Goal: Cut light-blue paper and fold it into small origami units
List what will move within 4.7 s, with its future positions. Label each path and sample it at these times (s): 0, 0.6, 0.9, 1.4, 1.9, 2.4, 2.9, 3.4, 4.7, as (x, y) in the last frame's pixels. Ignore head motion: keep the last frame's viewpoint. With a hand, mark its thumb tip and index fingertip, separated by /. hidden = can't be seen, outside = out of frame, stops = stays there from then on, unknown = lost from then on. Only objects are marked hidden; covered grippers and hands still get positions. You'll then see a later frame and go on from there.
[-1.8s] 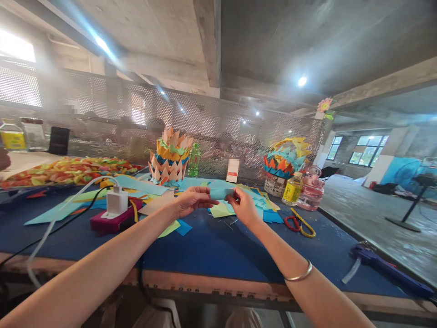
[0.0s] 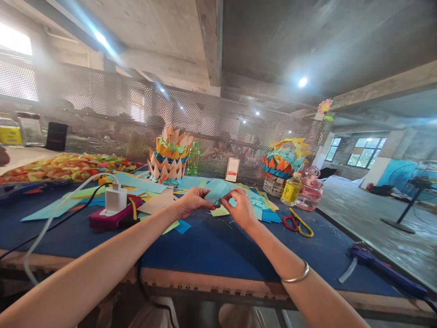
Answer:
left hand: (217, 207)/(219, 201) (220, 206)/(221, 202) (221, 204)/(220, 201) (221, 203)/(220, 201) (220, 201)/(219, 199) (220, 201)/(217, 199) (219, 201)/(216, 197) (220, 204)/(216, 198) (218, 199)/(221, 200)
right hand: (222, 200)/(225, 202) (222, 197)/(226, 202) (223, 197)/(226, 202) (223, 198)/(226, 203) (219, 200)/(231, 187) (221, 201)/(230, 189) (219, 201)/(223, 196) (218, 202)/(222, 207) (222, 199)/(228, 201)

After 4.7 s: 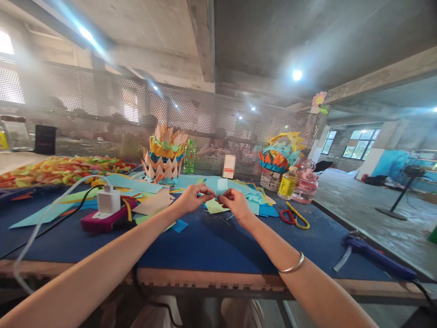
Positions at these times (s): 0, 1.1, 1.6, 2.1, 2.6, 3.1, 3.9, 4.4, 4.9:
left hand: (213, 196)/(216, 197) (214, 198)/(211, 197) (214, 199)/(209, 196) (213, 198)/(210, 193) (214, 191)/(210, 193) (214, 191)/(209, 187) (217, 197)/(212, 199) (217, 198)/(212, 202) (217, 202)/(216, 201)

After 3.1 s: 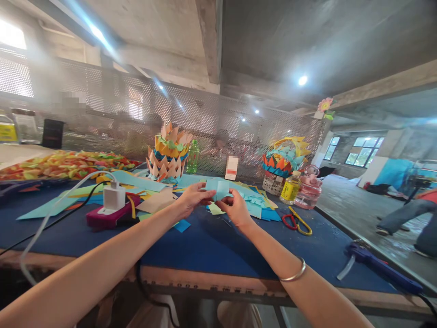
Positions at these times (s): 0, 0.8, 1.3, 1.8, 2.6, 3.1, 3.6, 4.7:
left hand: (218, 192)/(213, 188) (221, 198)/(216, 200) (221, 199)/(216, 202) (222, 204)/(220, 202) (221, 206)/(220, 201) (220, 205)/(220, 196) (222, 208)/(219, 208) (219, 193)/(213, 201)
right hand: (216, 202)/(223, 193) (221, 197)/(222, 196) (222, 196)/(223, 199) (222, 197)/(224, 200) (221, 197)/(224, 198) (221, 196)/(231, 185) stops

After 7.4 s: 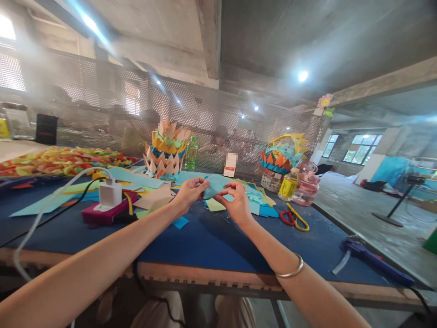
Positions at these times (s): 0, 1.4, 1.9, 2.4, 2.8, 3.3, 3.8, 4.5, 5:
left hand: (214, 182)/(208, 186) (217, 189)/(214, 187) (217, 190)/(215, 187) (217, 189)/(215, 187) (217, 189)/(214, 187) (219, 192)/(218, 187) (219, 193)/(215, 196) (213, 186)/(210, 185) (214, 188)/(207, 189)
right hand: (216, 195)/(218, 196) (218, 194)/(220, 197) (219, 194)/(222, 198) (218, 194)/(225, 188) (223, 190)/(227, 184) (216, 195)/(226, 184) (219, 194)/(229, 183) (219, 201)/(223, 183) (223, 198)/(211, 189)

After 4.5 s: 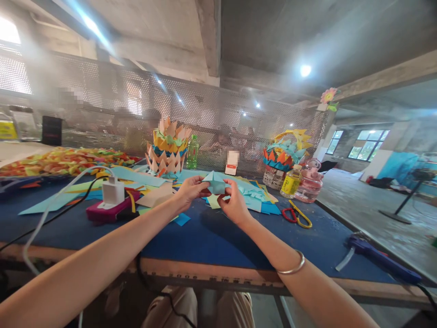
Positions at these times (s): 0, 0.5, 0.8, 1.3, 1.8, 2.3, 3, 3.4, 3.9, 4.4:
left hand: (214, 184)/(210, 183) (214, 186)/(208, 187) (214, 190)/(212, 187) (215, 191)/(212, 189) (218, 193)/(219, 188) (218, 194)/(220, 189) (218, 194)/(219, 187) (219, 196)/(218, 198) (221, 196)/(213, 200) (221, 197)/(210, 200)
right hand: (220, 198)/(223, 181) (223, 196)/(212, 187) (221, 196)/(211, 189) (216, 195)/(214, 195) (219, 192)/(223, 195) (220, 193)/(224, 197) (219, 193)/(227, 187) stops

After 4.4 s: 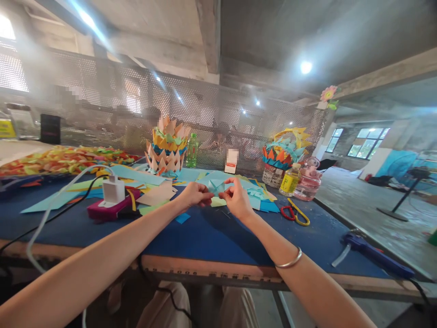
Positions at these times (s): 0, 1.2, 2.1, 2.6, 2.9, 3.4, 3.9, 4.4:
left hand: (220, 195)/(210, 198) (217, 192)/(210, 194) (216, 187)/(214, 190) (218, 189)/(213, 193) (218, 191)/(212, 195) (218, 190)/(215, 195) (219, 192)/(216, 197) (217, 195)/(212, 196)
right hand: (221, 193)/(225, 184) (225, 192)/(227, 181) (219, 195)/(215, 192) (222, 191)/(221, 191) (221, 195)/(216, 191) (222, 195)/(217, 194) stops

